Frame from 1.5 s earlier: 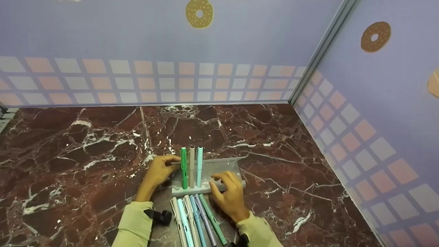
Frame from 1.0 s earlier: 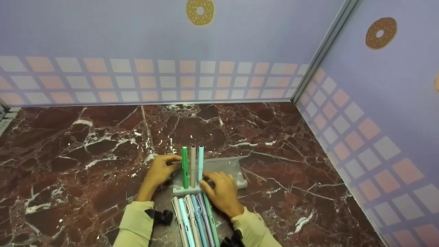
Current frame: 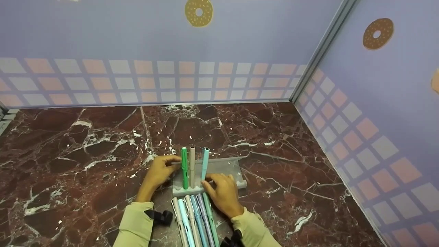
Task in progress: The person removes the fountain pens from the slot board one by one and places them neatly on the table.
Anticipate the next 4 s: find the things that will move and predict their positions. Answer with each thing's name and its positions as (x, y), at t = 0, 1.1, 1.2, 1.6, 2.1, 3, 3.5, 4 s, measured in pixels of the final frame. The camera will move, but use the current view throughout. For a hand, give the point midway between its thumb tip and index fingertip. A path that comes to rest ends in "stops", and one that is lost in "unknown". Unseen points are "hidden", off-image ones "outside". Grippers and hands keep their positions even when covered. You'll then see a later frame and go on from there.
light blue fountain pen: (204, 166) (254, 160) (254, 160) (261, 172) (256, 183) (222, 184) (222, 189) (221, 209)
right hand: (201, 177) (246, 168) (247, 169) (251, 182) (248, 192) (216, 195) (217, 201) (218, 221)

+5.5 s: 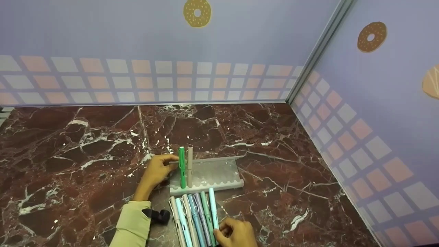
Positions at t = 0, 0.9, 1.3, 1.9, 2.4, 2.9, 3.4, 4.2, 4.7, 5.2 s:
beige fountain pen: (190, 167) (190, 167) (190, 167) (190, 167) (189, 167) (219, 163) (251, 159) (231, 185) (226, 217) (220, 218)
right hand: (214, 228) (217, 210) (206, 183) (188, 177) (188, 178) (211, 169) (244, 165) (224, 196) (221, 232) (220, 233)

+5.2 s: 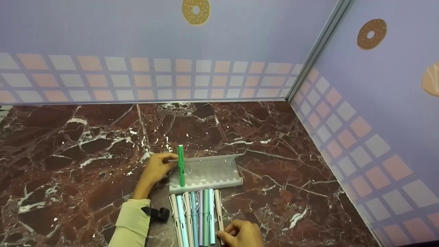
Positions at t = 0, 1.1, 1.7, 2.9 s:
bright green fountain pen: (181, 165) (188, 163) (228, 160) (237, 209)
right hand: (219, 230) (182, 170) (220, 162) (231, 215)

